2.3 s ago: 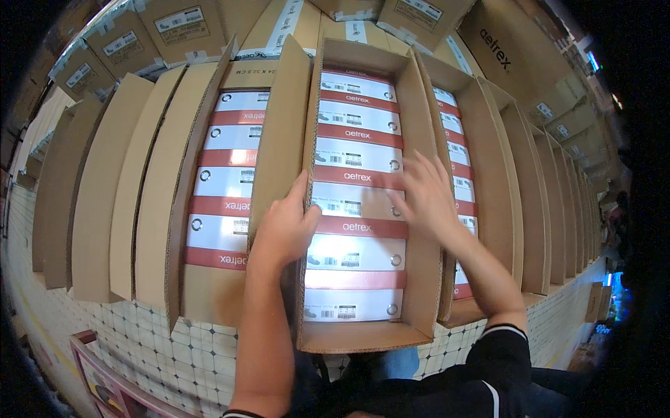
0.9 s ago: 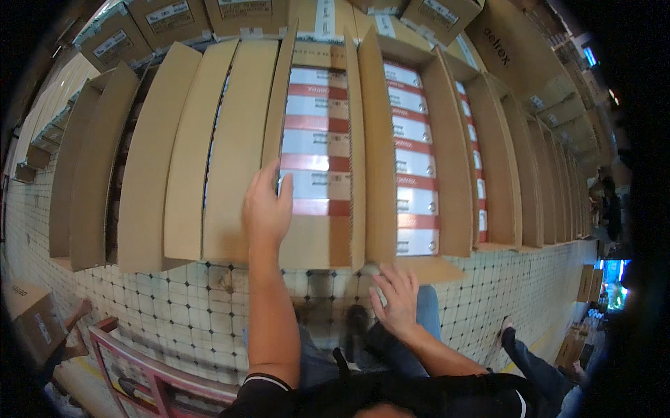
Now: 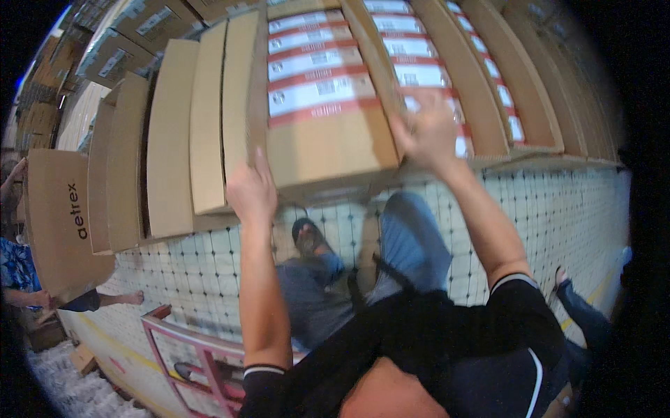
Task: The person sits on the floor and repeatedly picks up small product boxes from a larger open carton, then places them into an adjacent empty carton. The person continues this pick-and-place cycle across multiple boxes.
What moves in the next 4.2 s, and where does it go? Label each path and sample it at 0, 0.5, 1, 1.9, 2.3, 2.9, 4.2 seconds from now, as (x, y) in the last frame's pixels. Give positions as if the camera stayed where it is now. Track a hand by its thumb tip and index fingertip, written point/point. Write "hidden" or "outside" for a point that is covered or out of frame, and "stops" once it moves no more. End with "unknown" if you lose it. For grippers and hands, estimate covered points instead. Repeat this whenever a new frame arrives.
cardboard carton of shoe boxes: (316, 89) (319, 104) (316, 100) (315, 103) (316, 107) (316, 119) (325, 104)
left hand: (260, 151)/(254, 167) (232, 105)/(228, 113) (232, 106)/(228, 114) (298, 170)/(270, 140) (267, 152)/(257, 128) (264, 152)/(255, 124) (266, 127)/(257, 109)
right hand: (395, 119)/(403, 118) (400, 73)/(407, 77) (398, 74)/(393, 63) (383, 189)/(390, 171) (317, 170)/(329, 146) (357, 144)/(354, 125) (363, 43)/(362, 43)

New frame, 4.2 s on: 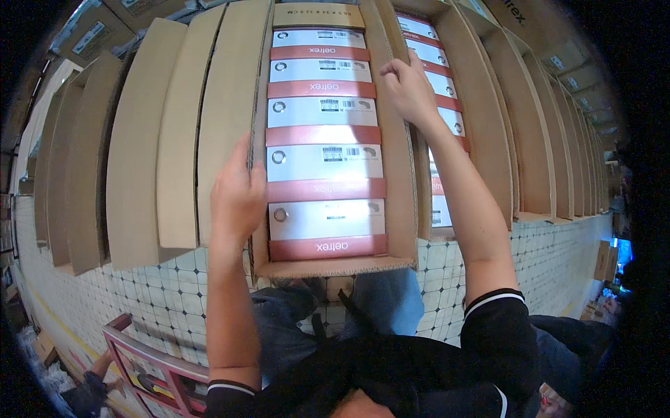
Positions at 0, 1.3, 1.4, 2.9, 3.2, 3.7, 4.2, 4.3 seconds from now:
cardboard carton of shoe boxes: (327, 136) (327, 102) (328, 104) (344, 124) stops
cardboard carton of shoe boxes: (201, 125) (201, 125) (201, 125) (242, 133) (232, 130) (230, 152) (228, 150) (220, 149)
left hand: (256, 163)/(247, 134) (272, 53)/(264, 53) (273, 53)/(265, 52) (207, 256)/(187, 222) (162, 230)/(164, 220) (73, 187)/(87, 197) (80, 187)/(93, 191) (112, 233)/(117, 224)
right hand: (388, 72)/(386, 71) outside outside (246, 252)/(243, 203) (253, 234)/(265, 218) (206, 149)/(280, 164) (215, 155)/(275, 172) (228, 234)/(271, 224)

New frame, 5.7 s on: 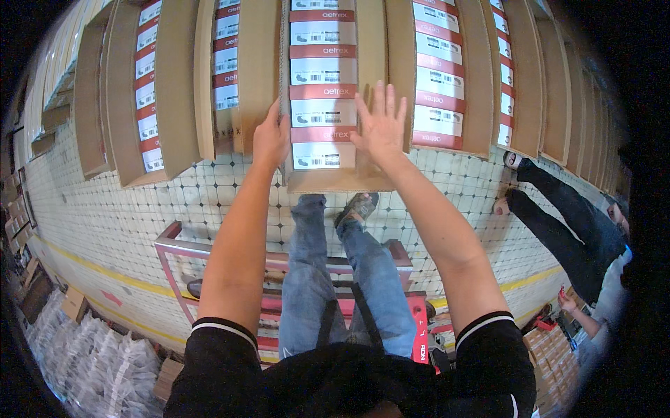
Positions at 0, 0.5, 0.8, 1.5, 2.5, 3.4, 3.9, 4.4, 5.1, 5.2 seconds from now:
cardboard carton of shoe boxes: (327, 84) (337, 72) (339, 73) (345, 46) (338, 34) (366, 47) stops
cardboard carton of shoe boxes: (230, 68) (230, 68) (230, 68) (230, 68) (230, 68) (262, 52) (279, 52) (247, 47) stops
left hand: (286, 116)/(278, 101) (285, 122)/(276, 105) (288, 127)/(280, 107) (300, 42)/(288, 31) (275, 34)/(267, 38) (271, 96)/(262, 79) (223, 147)/(209, 131) (160, 100)/(160, 98) stops
right hand: (357, 127)/(360, 90) (393, 142)/(402, 111) (395, 154)/(404, 123) (398, 104)/(411, 95) outside (283, 193)/(297, 182) (289, 142)/(293, 118) (256, 69)/(287, 69) (259, 63)/(297, 63) (264, 62)/(296, 58)

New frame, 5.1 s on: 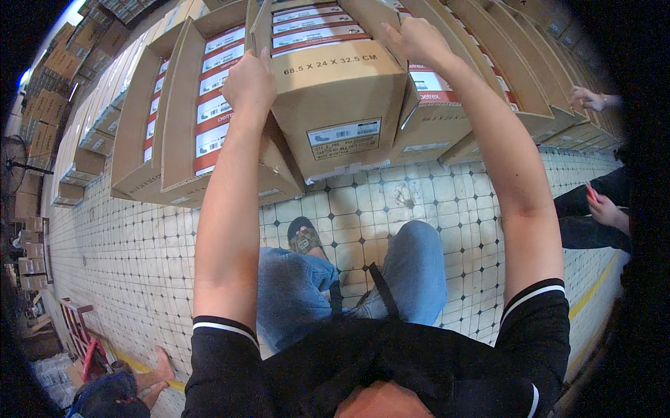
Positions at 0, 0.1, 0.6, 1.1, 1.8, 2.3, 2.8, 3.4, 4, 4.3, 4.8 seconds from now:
cardboard carton of shoe boxes: (327, 68) (326, 67) (333, 86) (347, 86) (341, 110) (350, 116) (355, 124) (344, 136) (350, 149) (348, 134) (348, 135)
left hand: (267, 50)/(254, 61) (267, 52)/(254, 62) (301, 115)/(278, 91) (312, 99)/(302, 72) (288, 83)/(290, 83) (281, 83)/(285, 83) (293, 83)/(288, 66) (268, 45)/(263, 51) stops
right hand: (380, 27)/(405, 38) (383, 27)/(402, 37) (383, 114)/(387, 98) (375, 107)/(374, 80) (350, 160)/(365, 158) (394, 64)/(399, 59) (394, 77)/(398, 72) (394, 91)/(398, 80) (325, 21)/(318, 29) outside (299, 3)/(297, 19)

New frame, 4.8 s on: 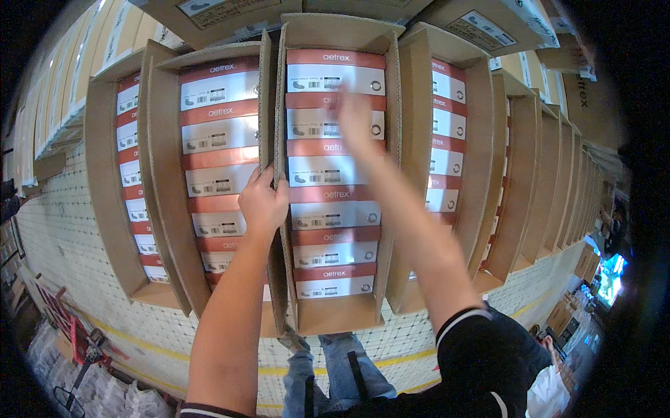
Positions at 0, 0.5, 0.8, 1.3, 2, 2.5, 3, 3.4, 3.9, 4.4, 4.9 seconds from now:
cardboard carton of shoe boxes: (335, 178) (451, 191) stops
cardboard carton of shoe boxes: (222, 178) (242, 182) (249, 183) (237, 202) (224, 267) (243, 232) (246, 256) (248, 251) (239, 244) (238, 234) (237, 226)
left hand: (281, 177)/(275, 165) (291, 237)/(274, 204) (216, 318)/(206, 309) (192, 306)/(194, 313) (156, 320)/(161, 326) (217, 331)/(220, 323) (208, 299)/(200, 286) (207, 299)/(202, 291) (184, 221)/(168, 203) (181, 207)/(178, 203) (181, 210)/(180, 205)
right hand: (341, 84)/(328, 104) (281, 351)/(289, 338) (285, 317)/(297, 299) (285, 310)/(297, 305) (300, 329)/(319, 319) (292, 342)/(303, 341) (283, 324)/(296, 319) (297, 310)/(308, 309) (298, 310)/(307, 310) (299, 313)/(308, 312) (296, 316)/(307, 314)

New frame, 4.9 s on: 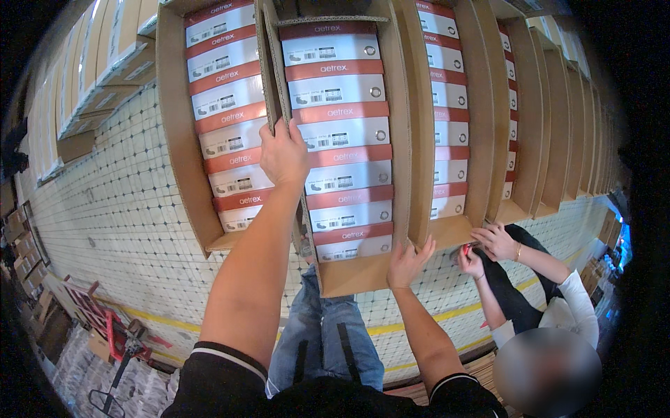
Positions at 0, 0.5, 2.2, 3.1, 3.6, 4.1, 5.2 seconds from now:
cardboard carton of shoe boxes: (343, 146) (342, 149) (386, 154) stops
cardboard carton of shoe boxes: (228, 120) (228, 120) (239, 168) (221, 148) (241, 160) (262, 176) (262, 167)
left hand: (294, 122)/(283, 122) (296, 128)/(284, 123) (179, 235)/(175, 220) (128, 215)/(125, 198) (199, 251)/(195, 235) (244, 283)/(236, 269) (190, 149)/(189, 144)
right hand: (400, 243)/(410, 240) (368, 24)/(359, 44) (262, 237)/(278, 213) (213, 232)/(235, 203) (278, 253)/(286, 230) (299, 277)/(306, 258) (310, 223)/(321, 204)

